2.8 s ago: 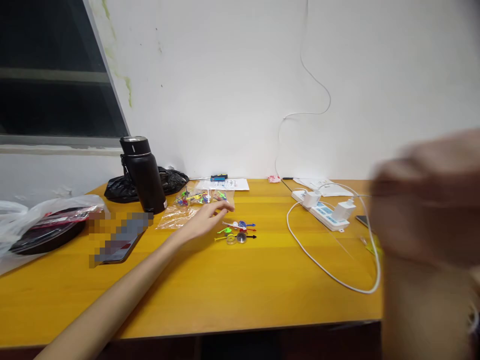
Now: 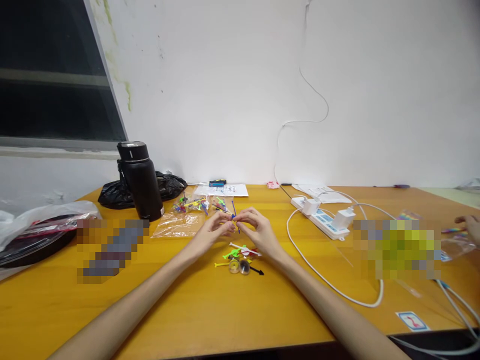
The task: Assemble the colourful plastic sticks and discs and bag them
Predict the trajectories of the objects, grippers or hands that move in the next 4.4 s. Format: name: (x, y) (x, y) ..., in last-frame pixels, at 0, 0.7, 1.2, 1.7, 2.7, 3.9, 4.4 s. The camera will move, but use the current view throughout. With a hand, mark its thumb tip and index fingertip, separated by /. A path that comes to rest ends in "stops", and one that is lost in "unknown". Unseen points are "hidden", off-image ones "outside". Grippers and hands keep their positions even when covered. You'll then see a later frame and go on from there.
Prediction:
blue plastic arrow stick: (235, 216) (232, 224) (231, 232) (232, 233) (238, 219) hidden hidden
blue plastic disc: (234, 217) (232, 225) (229, 233) (230, 235) hidden (227, 226) (236, 223)
left hand: (234, 223)/(232, 222) (234, 228)/(236, 231) (233, 232)/(232, 238) (233, 236)/(232, 240) (228, 219)/(225, 223) (231, 230)/(234, 216) (230, 229)/(234, 218)
right hand: (237, 223)/(234, 221) (235, 227)/(230, 225) (235, 233)/(232, 233) (234, 234)/(232, 237) (239, 220)/(238, 219) (231, 234)/(225, 225) (238, 226)/(238, 221)

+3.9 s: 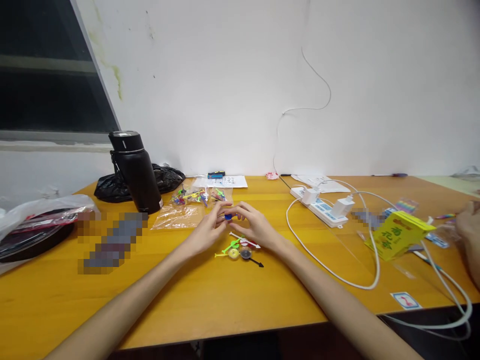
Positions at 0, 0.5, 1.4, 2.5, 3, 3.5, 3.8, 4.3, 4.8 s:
blue plastic disc: (228, 217) (237, 214) (273, 210) stops
white plastic arrow stick: (244, 240) (244, 240) (244, 240) (242, 214) (245, 208) (234, 216) (234, 218) (242, 211) (236, 212)
white plastic disc: (244, 241) (244, 241) (244, 241) (244, 217) (246, 215) (233, 220) (231, 222) (224, 217) (214, 212)
left hand: (231, 221)/(234, 207) (230, 220)/(235, 209) (234, 235)/(237, 236) (233, 221)/(232, 212) (237, 226)/(239, 213) (236, 221)/(235, 226) (235, 221)/(236, 229) (230, 215)/(228, 224) (226, 211)/(225, 214)
right hand: (232, 224)/(226, 216) (239, 217)/(238, 212) (269, 212)/(273, 208) (243, 215)/(240, 215) (246, 208)/(245, 207) (236, 219)/(234, 219) (234, 222)/(232, 222) (241, 213)/(239, 212) (239, 213)/(235, 213)

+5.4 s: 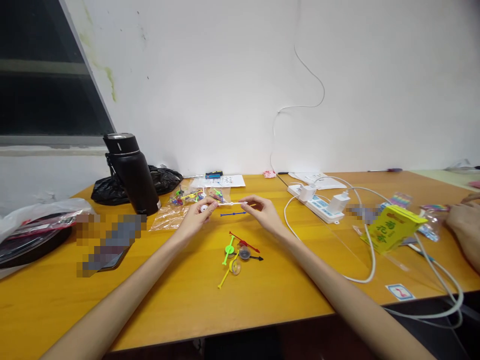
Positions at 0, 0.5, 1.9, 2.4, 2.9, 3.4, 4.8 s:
white plastic arrow stick: (232, 203) (232, 214) stops
white plastic disc: (204, 207) (203, 210) (241, 203) (260, 205) (262, 206) hidden (261, 206)
red plastic arrow stick: (245, 242) (245, 242) (245, 242) (245, 242) (245, 242) (244, 230) (229, 215)
red plastic disc: (243, 244) (243, 244) (243, 244) (243, 244) (243, 244) (243, 232) (227, 217)
left hand: (221, 204)/(219, 208) (209, 203)/(211, 200) (227, 215)/(227, 224) (227, 220)/(228, 228) (233, 229)/(233, 233) (231, 222)/(231, 226) (229, 217)/(229, 221)
right hand: (243, 205)/(240, 204) (243, 214)/(242, 215) (243, 206)/(238, 199) (260, 205)/(259, 204) (262, 206)/(260, 204) (246, 209)/(242, 211) (234, 220)/(226, 213)

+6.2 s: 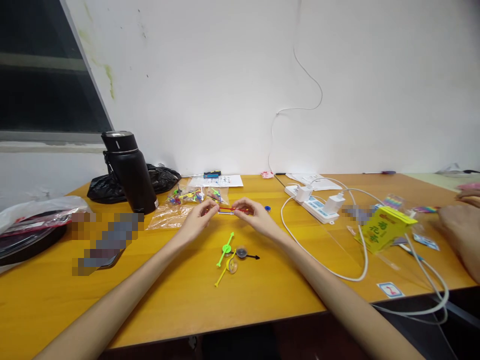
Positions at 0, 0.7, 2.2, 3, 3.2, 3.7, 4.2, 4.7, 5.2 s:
red plastic disc: hidden hidden (218, 210) (229, 214) (231, 211) (261, 191) (269, 203) stops
green plastic arrow stick: (226, 249) (226, 249) (226, 249) (226, 249) (226, 249) (226, 249) (226, 249) (225, 250) (224, 225)
green plastic disc: (227, 248) (227, 248) (227, 248) (227, 248) (227, 248) (227, 248) (227, 248) (226, 250) (224, 225)
left hand: (221, 206)/(219, 212) (217, 204)/(215, 210) (219, 204)/(219, 210) (226, 213)/(229, 218) (224, 211)/(227, 218) (226, 220)/(228, 226) (231, 232)/(234, 233) (232, 242)/(237, 239) (227, 216)/(228, 216)
right hand: (235, 210)/(233, 208) (239, 209)/(238, 208) (237, 209)/(234, 205) (227, 220)/(228, 211) (230, 217)/(230, 210) (259, 194)/(260, 190) (271, 205)/(268, 202) (274, 201)/(272, 194) (244, 207)/(238, 204)

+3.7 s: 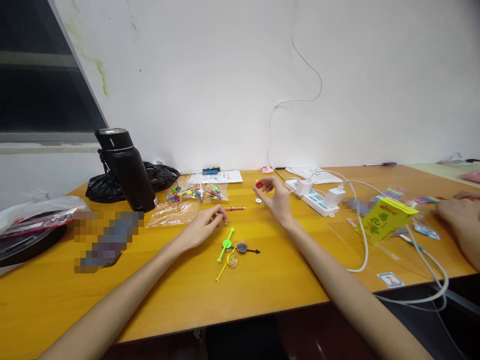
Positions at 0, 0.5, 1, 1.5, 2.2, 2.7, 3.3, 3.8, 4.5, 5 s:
red plastic disc: (259, 185) (269, 198) stops
green plastic arrow stick: (226, 245) (226, 245) (225, 246) (223, 221) (229, 212) (230, 217) (232, 223) (230, 210) (227, 201) (227, 202)
green plastic disc: (227, 244) (227, 244) (226, 246) (224, 221) (228, 212) (229, 218) (232, 225) (225, 217) (213, 212) (205, 208)
left hand: (225, 216)/(227, 222) (231, 228)/(234, 228) (231, 237)/(236, 235) (226, 212)/(227, 212) (230, 213)/(236, 212) (230, 215)/(231, 222) (234, 222)/(240, 229) (226, 212)/(226, 221) (220, 203)/(217, 211) (219, 203)/(218, 211)
right hand: (258, 189)/(259, 185) (271, 200)/(267, 197) (274, 196)/(271, 189) (243, 202)/(237, 200) (231, 220)/(224, 208) (233, 210)/(230, 216) (234, 218)/(234, 222) (235, 209)/(235, 213) (238, 203)/(236, 202) (238, 203)/(237, 203)

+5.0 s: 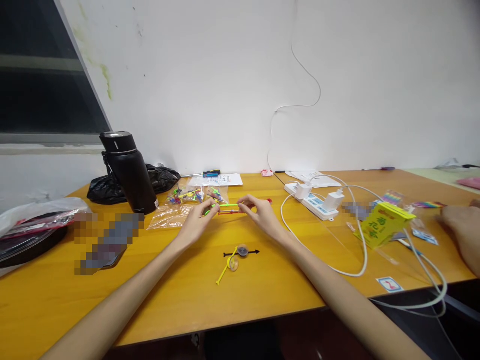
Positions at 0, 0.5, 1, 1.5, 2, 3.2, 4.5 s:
green plastic arrow stick: (229, 205) (228, 209) (229, 214) stops
green plastic disc: (207, 211) (207, 207) (206, 204) (218, 208) (225, 210) (275, 196) hidden
left hand: (221, 205)/(219, 214) (213, 200)/(211, 202) (211, 200)/(208, 198) (216, 199)/(220, 210) (222, 204)/(224, 222) (233, 229)/(234, 232) (244, 252)/(247, 246)
right hand: (239, 205)/(238, 206) (241, 211)/(240, 210) (240, 214)/(240, 212) (235, 211)/(232, 208) (227, 218)/(225, 209) (272, 197)/(278, 194) (269, 198)/(274, 195)

